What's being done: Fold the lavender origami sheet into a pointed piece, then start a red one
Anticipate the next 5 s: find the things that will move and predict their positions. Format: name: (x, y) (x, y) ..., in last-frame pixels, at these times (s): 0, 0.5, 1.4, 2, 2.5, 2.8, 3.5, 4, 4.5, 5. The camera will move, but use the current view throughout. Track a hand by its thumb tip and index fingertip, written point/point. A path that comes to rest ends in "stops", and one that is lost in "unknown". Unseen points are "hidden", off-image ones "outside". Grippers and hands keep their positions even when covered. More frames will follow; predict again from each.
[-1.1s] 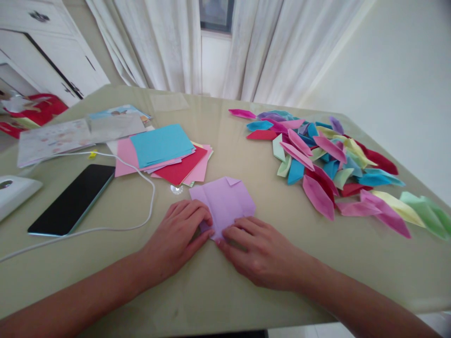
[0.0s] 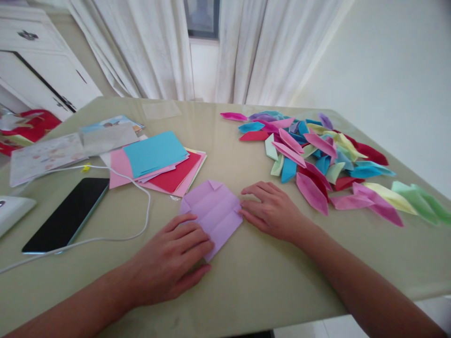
lavender origami paper: (210, 216) (205, 216) (205, 217) (205, 218) (205, 216) (204, 216) (205, 214) (207, 211) (219, 224) (219, 223)
left hand: (205, 261)/(216, 250) (204, 260)/(222, 247) (202, 260)/(225, 246) (204, 259)/(227, 246) (203, 261)/(227, 247) (203, 260)/(228, 246) (204, 261)/(227, 246) (165, 213)/(191, 198) (188, 221)/(192, 223) (197, 215)/(199, 211)
right hand: (240, 211)/(242, 208) (236, 228)/(230, 225) (226, 236)/(229, 234) (225, 232)/(227, 231) (228, 229)/(228, 231) (228, 228)/(229, 231) (232, 230)/(230, 231) (245, 222)/(232, 227) (244, 220)/(231, 224) (233, 224)/(226, 206)

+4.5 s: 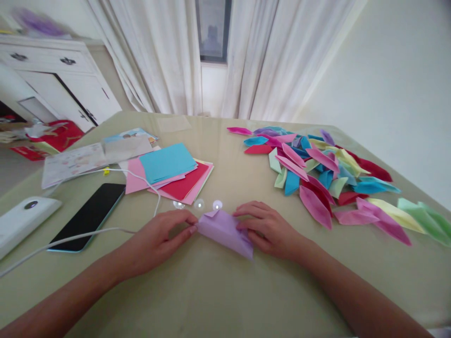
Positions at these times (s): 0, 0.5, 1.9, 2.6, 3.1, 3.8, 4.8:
lavender origami paper: (225, 232) (224, 232) (228, 234) (229, 235) (231, 225) (220, 277) (233, 270)
left hand: (196, 227)/(199, 230) (203, 223)/(205, 219) (220, 240)/(217, 254) (216, 230)/(214, 240) (211, 224)/(208, 236) (225, 239)/(223, 244) (223, 233)/(225, 243)
right hand: (248, 229)/(236, 233) (238, 233)/(232, 215) (243, 215)/(247, 232) (241, 211)/(252, 228) (245, 211)/(245, 215) (229, 246)/(237, 250) (230, 235)/(233, 239)

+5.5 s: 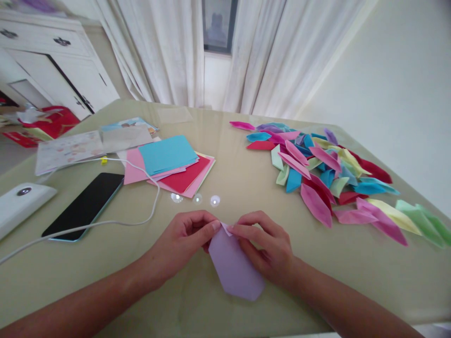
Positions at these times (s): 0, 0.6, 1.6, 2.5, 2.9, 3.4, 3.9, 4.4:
lavender origami paper: (235, 263) (230, 268) (230, 275) (230, 279) (234, 273) (232, 229) (227, 255) (226, 264)
left hand: (225, 223)/(223, 235) (222, 223)/(221, 239) (222, 230)/(219, 240) (220, 236)/(222, 249) (215, 225)/(220, 231) (217, 241)/(219, 227) (221, 223)/(221, 231) (226, 232)/(227, 238)
right hand: (242, 235)/(227, 232) (237, 248)/(223, 235) (229, 240)/(228, 251) (229, 245)/(232, 258) (231, 238)/(233, 251) (243, 210)/(244, 199) (231, 231)/(235, 239) (231, 230)/(230, 245)

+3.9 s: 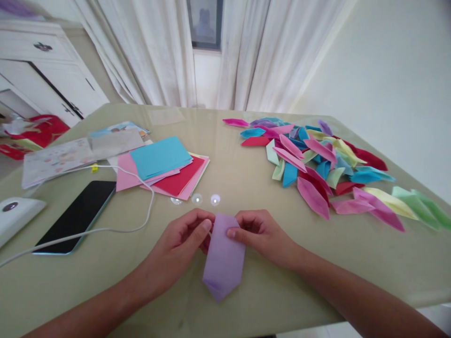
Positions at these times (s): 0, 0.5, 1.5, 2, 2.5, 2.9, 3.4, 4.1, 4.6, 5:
lavender origami paper: (225, 255) (224, 265) (226, 283) (228, 271) (233, 268) (232, 282) (234, 281) (240, 291) (239, 296) (237, 297)
left hand: (216, 224)/(217, 232) (223, 233)/(224, 238) (222, 230)/(214, 241) (222, 237)/(214, 240) (218, 245)/(223, 246) (221, 249)/(222, 249) (225, 254)/(227, 261) (233, 260)/(227, 273) (233, 267)/(227, 276) (232, 254)/(227, 272)
right hand: (227, 232)/(232, 239) (228, 230)/(228, 245) (230, 233)/(234, 250) (230, 230)/(234, 249) (228, 230)/(229, 242) (229, 235)/(230, 242) (229, 235)/(231, 241) (225, 238)/(227, 243) (225, 244)/(229, 245) (226, 238)/(230, 242)

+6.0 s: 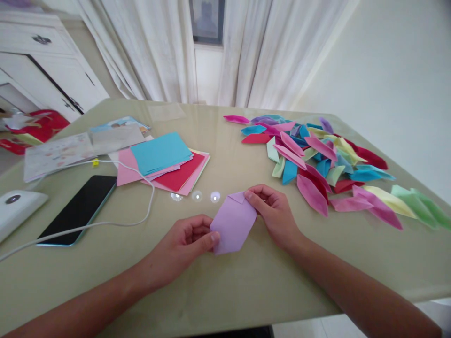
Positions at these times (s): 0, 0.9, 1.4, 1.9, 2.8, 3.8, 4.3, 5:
lavender origami paper: (233, 223) (211, 208) (220, 200) (221, 204) (224, 221) (217, 213) (221, 216) (214, 217)
left hand: (223, 234)/(223, 238) (214, 221)/(211, 202) (202, 207)/(200, 192) (199, 215)/(198, 207) (203, 228)/(219, 216) (202, 228)/(199, 211) (206, 231)/(207, 214) (206, 233)/(197, 214)
right hand: (244, 192)/(246, 198) (223, 214)/(221, 214) (238, 189)/(239, 185) (238, 187)/(239, 184) (231, 215)/(224, 208) (222, 233)/(219, 231) (223, 229)/(223, 229) (221, 231)/(216, 219)

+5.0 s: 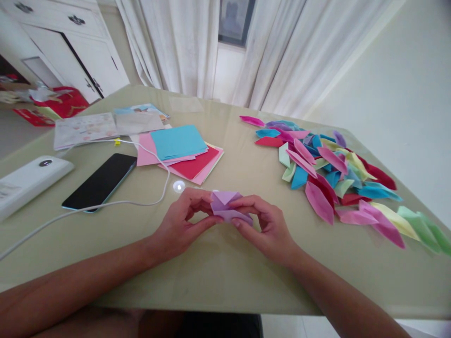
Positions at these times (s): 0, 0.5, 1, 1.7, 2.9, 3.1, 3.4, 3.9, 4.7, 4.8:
lavender origami paper: (228, 207) (228, 204) (227, 205) (223, 202) (229, 206) (229, 211) (234, 217) (233, 214) (228, 198) (227, 195)
left hand: (219, 221)/(213, 201) (214, 211)/(211, 192) (215, 211)/(213, 197) (212, 204)/(214, 193) (221, 218)/(224, 209) (223, 221)/(228, 215) (220, 222)/(226, 205) (220, 215)/(222, 208) (212, 193)/(203, 195) (211, 192)/(202, 190)
right hand: (234, 220)/(230, 209) (234, 217)/(235, 217) (233, 222)/(228, 220) (238, 209)/(232, 210) (232, 219)/(228, 218) (232, 220)/(229, 217) (230, 219)/(230, 215) (232, 215)/(234, 210) (245, 211)/(246, 182) (240, 214)/(247, 181)

